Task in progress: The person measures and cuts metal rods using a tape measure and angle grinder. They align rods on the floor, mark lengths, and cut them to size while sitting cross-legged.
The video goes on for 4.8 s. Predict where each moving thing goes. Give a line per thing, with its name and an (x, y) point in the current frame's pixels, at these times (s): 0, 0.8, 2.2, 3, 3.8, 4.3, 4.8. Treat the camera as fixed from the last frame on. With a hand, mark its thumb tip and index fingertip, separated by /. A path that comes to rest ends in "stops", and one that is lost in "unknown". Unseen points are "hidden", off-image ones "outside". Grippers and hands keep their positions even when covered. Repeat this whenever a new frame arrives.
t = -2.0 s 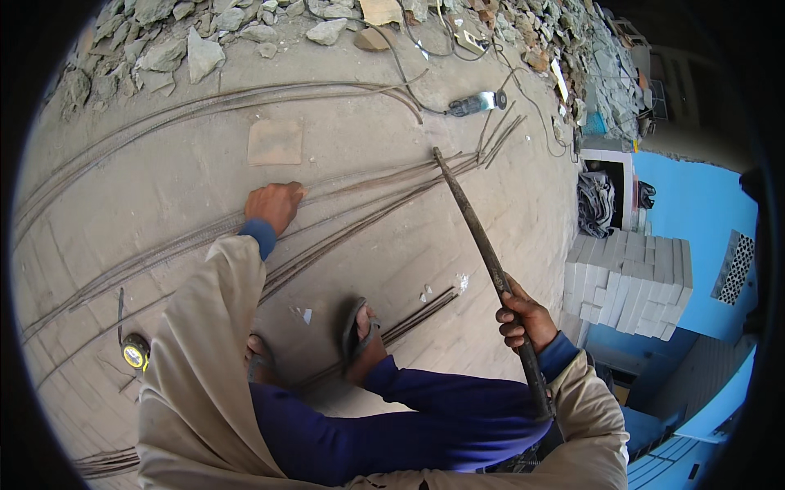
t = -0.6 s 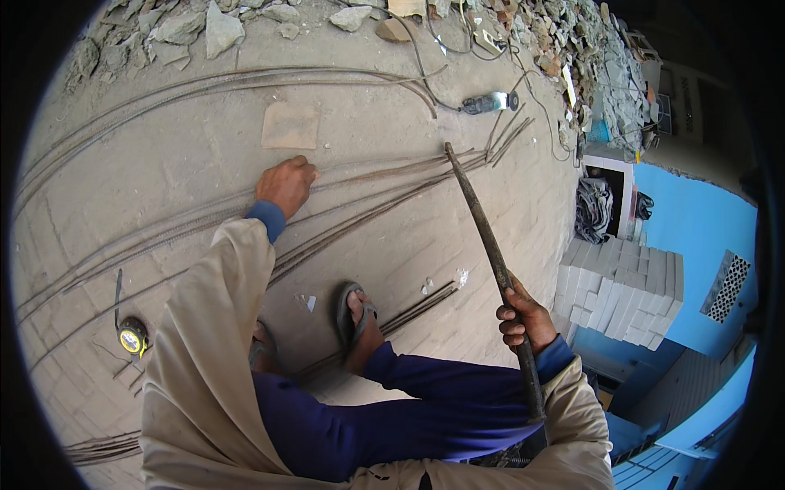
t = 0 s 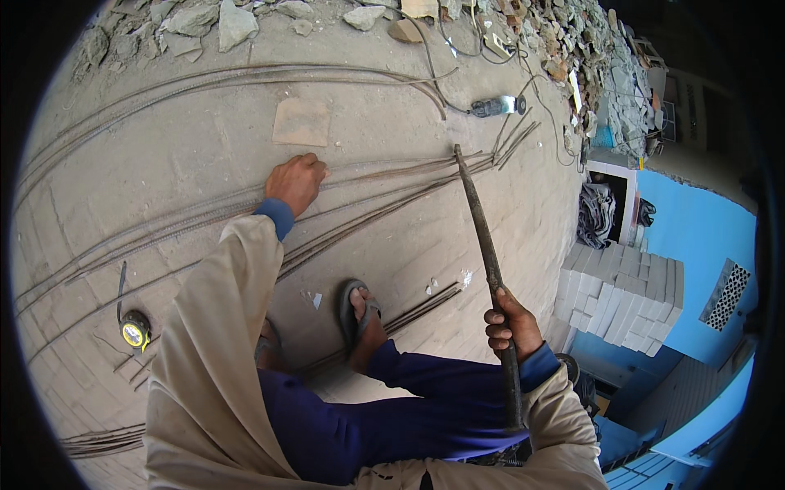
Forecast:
steel rebar bending bar: (493, 276) (497, 280) (497, 271) (418, 272) (451, 263) (440, 254) (430, 252)
long thin metal rod: hidden hidden hidden hidden hidden (235, 77) (222, 104)
left hand: (322, 174)/(318, 174) (323, 166)/(316, 166) (319, 177)/(323, 165) (322, 177)/(326, 164) (241, 97)/(251, 77) (250, 88)/(250, 78) (241, 107)/(238, 98)
right hand: (500, 294)/(492, 279) (506, 288)/(495, 283) (490, 281)/(495, 257) (407, 268)/(432, 252) (453, 317)/(459, 294) (448, 314)/(446, 320) (439, 320)/(438, 323)

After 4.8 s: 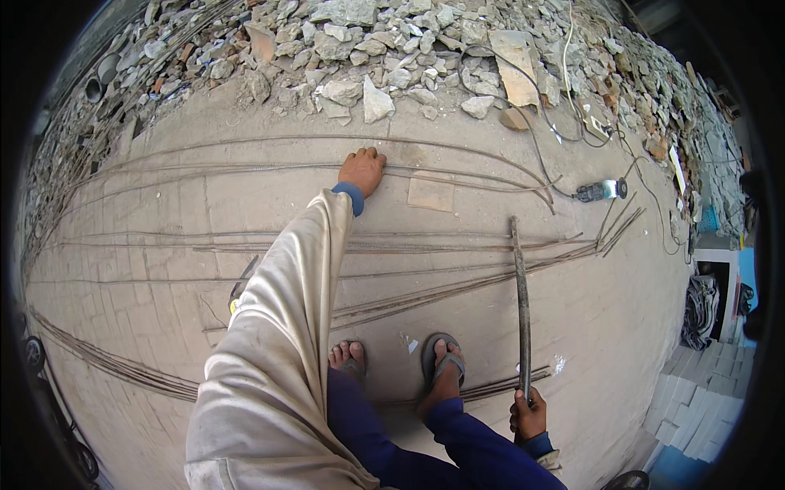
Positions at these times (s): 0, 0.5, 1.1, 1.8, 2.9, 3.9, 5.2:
steel rebar bending bar: (524, 325) (522, 327) (544, 340) (571, 333) (483, 299) (589, 349) (563, 295)
long thin metal rod: (365, 165) (381, 174) (389, 192) (391, 192) (392, 189) (365, 221) hidden
long thin metal rod: (319, 165) (319, 165) (319, 165) (319, 165) (319, 165) (319, 165) (364, 118)
left hand: (381, 171)/(379, 164) (391, 177)/(383, 181) (396, 195)/(387, 200) (398, 194)/(392, 194) (400, 192)/(392, 194) (387, 206)/(390, 198) (374, 121)/(363, 125)
right hand: (517, 391)/(516, 395) (519, 391)/(515, 395) (536, 394)/(523, 395) (574, 364)/(554, 364) (475, 297)/(467, 296) (581, 381)/(572, 379) (554, 350)/(540, 342)

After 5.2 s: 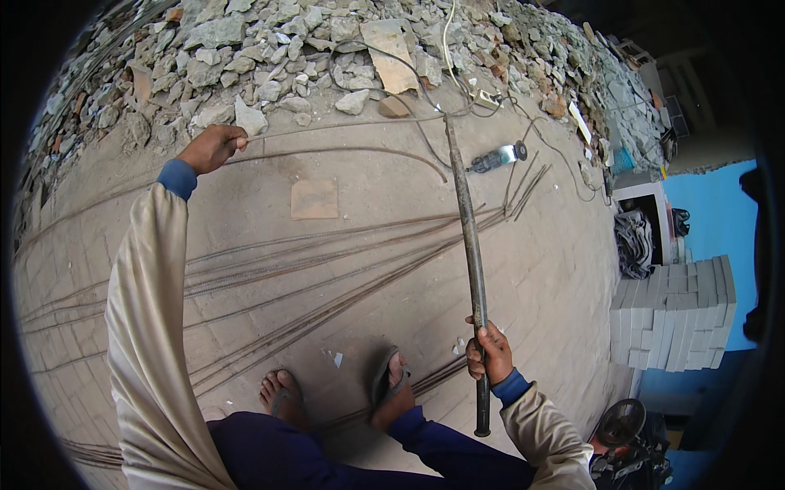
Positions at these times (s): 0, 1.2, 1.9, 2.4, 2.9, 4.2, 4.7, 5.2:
steel rebar bending bar: (476, 269) (398, 252) (340, 235) (365, 263) (431, 273) (539, 285) (500, 280) (500, 271)
long thin metal rod: (237, 140) (235, 117) (248, 124) (247, 154) (252, 196) (267, 140) (269, 130) (270, 128)
left hand: (245, 141)/(235, 147) (241, 120)/(232, 126) (254, 125)/(238, 133) (256, 155)/(244, 159) (262, 201)/(261, 193) (275, 139)/(259, 145) (276, 129)/(259, 136) (275, 128)/(251, 138)
right hand: (482, 326)/(466, 322) (379, 307)/(365, 298) (308, 268)/(295, 264) (339, 301)/(327, 301) (406, 299)/(392, 296) (549, 337)/(527, 339) (499, 330)/(479, 327) (501, 327)/(477, 325)

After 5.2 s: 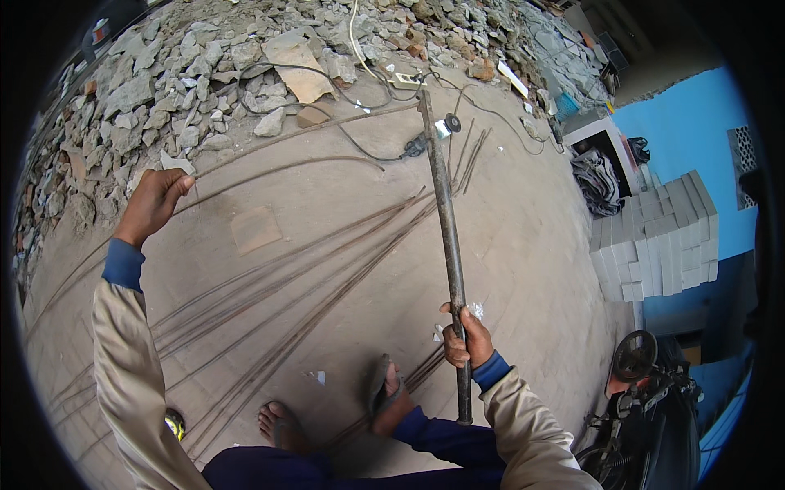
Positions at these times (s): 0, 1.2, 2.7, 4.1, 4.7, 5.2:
steel rebar bending bar: (451, 251) (401, 288) (402, 279) (220, 253) (373, 254) (457, 253)
long thin metal rod: (184, 181) (207, 210) (222, 231) stops
long curved metal rod: (215, 195) (215, 195) (170, 190) (173, 176) (170, 170) (168, 181)
left hand: (193, 177)/(175, 192) (211, 209)/(207, 213) (179, 186)/(173, 194) (183, 173)/(175, 182) (176, 167)/(169, 178) (171, 179)/(165, 188)
right hand: (468, 307)/(443, 311) (415, 323)/(395, 325) (423, 330)/(404, 328) (221, 308)/(220, 323) (405, 318)/(387, 319) (485, 305)/(458, 306)

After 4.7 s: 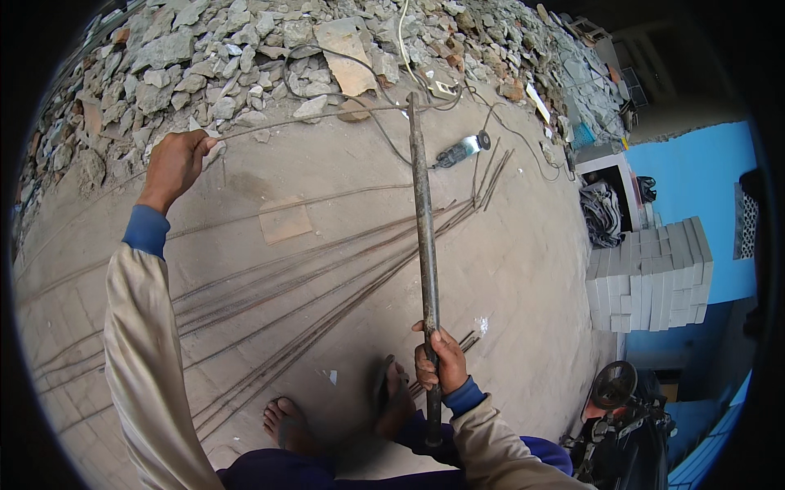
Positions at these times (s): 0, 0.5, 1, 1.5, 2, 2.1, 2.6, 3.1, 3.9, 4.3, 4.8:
steel rebar bending bar: (428, 267) (497, 274) (487, 277) (478, 286) (425, 296) (416, 291) (428, 315) (537, 298) (500, 330) (512, 308) (512, 308)
long curved metal rod: (208, 141) (196, 150) (192, 158) (194, 166) (195, 172) (195, 169) (219, 173) (178, 183) stops
left hand: (212, 139)/(201, 149) (206, 151)/(196, 159) (207, 158)/(195, 168) (211, 166)/(199, 175) (214, 170)/(204, 178) (215, 169)/(204, 177) (226, 182)/(215, 188) (235, 219)/(234, 194) (235, 332)/(235, 310) (215, 318)/(216, 312) (222, 369)/(214, 349)
right hand: (436, 329)/(414, 327) (507, 323)/(481, 322) (489, 323)/(468, 322) (477, 327)/(456, 324) (395, 310)/(376, 310) (373, 298)/(356, 297) (415, 323)/(408, 322) (524, 304)/(524, 309) (478, 339)/(480, 336) (369, 278)/(364, 263) (358, 243)/(357, 239)

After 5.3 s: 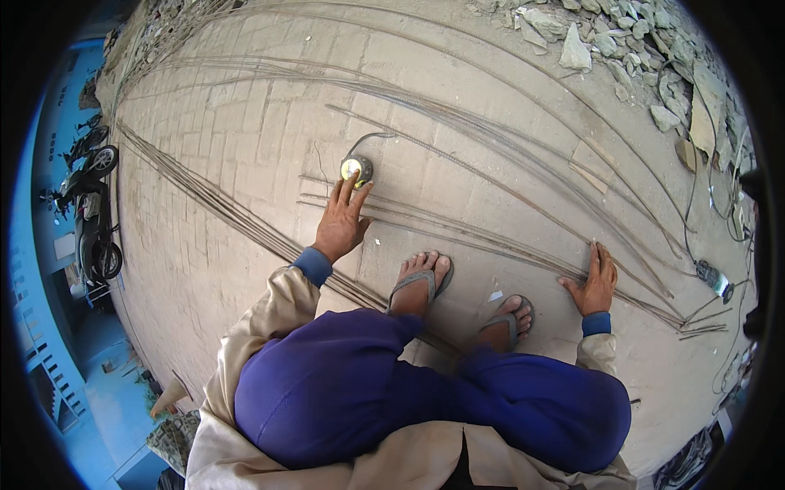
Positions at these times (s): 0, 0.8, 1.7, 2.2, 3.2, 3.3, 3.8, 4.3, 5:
yellow tape measure: (356, 170) (289, 178) (280, 166) (280, 166) (280, 166) (280, 166) (280, 166) (280, 166) hidden
bundle of short metal rods: (491, 241) (531, 259) (452, 225) (370, 205) (225, 216) (215, 226) (248, 216) (274, 221) (274, 221)
left hand: (367, 221)/(369, 182) (296, 181)/(291, 160) (405, 199)/(405, 187) (331, 165)/(332, 162) (273, 218)/(293, 210) (280, 215)/(303, 204) (266, 201)/(277, 201) (390, 136)/(397, 108) (439, 162)/(447, 156)
right hand: (565, 279)/(593, 242) (559, 278)/(566, 269) (540, 284)/(552, 273) (514, 291)/(528, 277) (261, 206)/(275, 210) (263, 204)/(276, 209) (439, 176)/(445, 162) (557, 296)/(563, 287) (592, 276)/(605, 261)

